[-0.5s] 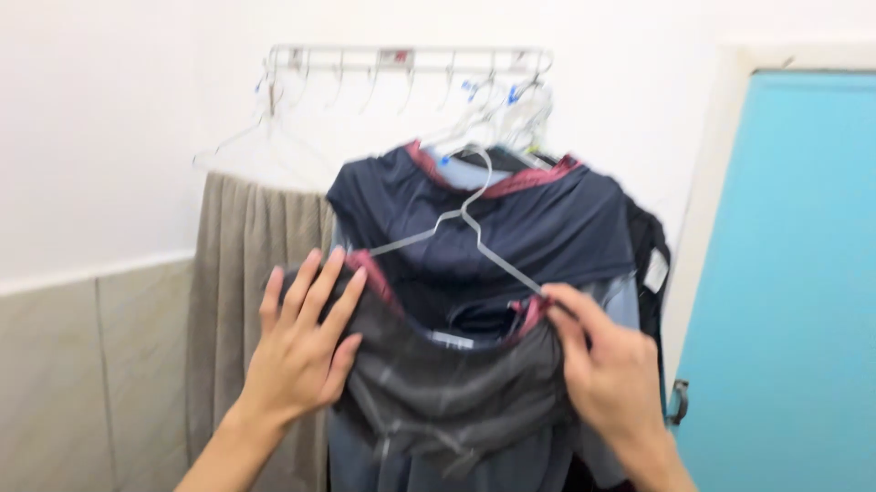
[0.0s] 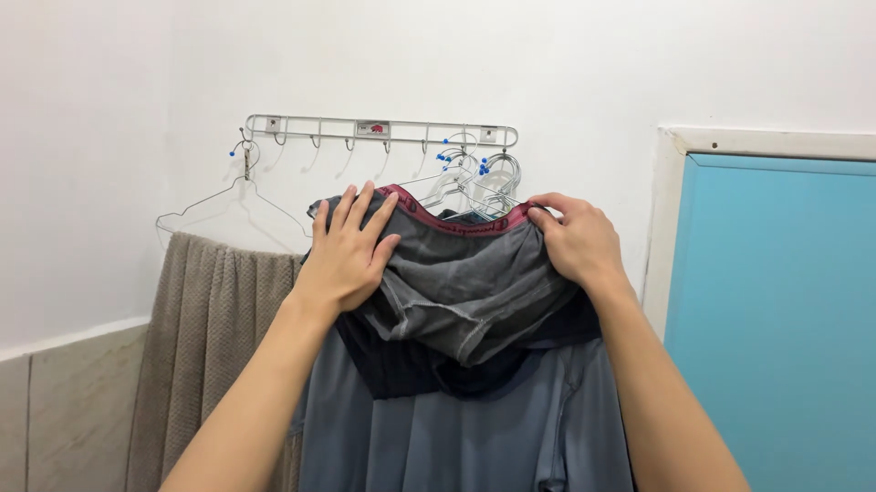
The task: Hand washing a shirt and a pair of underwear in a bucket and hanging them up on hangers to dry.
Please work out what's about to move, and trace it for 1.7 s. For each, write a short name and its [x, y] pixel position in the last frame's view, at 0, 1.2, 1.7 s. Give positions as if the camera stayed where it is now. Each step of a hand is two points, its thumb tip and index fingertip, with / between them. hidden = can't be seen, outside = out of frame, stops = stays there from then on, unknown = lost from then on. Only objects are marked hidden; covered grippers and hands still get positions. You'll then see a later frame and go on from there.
left hand: [393, 241]/[391, 195] [380, 238]/[377, 198] [368, 311]/[372, 266]
right hand: [532, 213]/[531, 204] [526, 223]/[523, 217] [505, 303]/[528, 254]

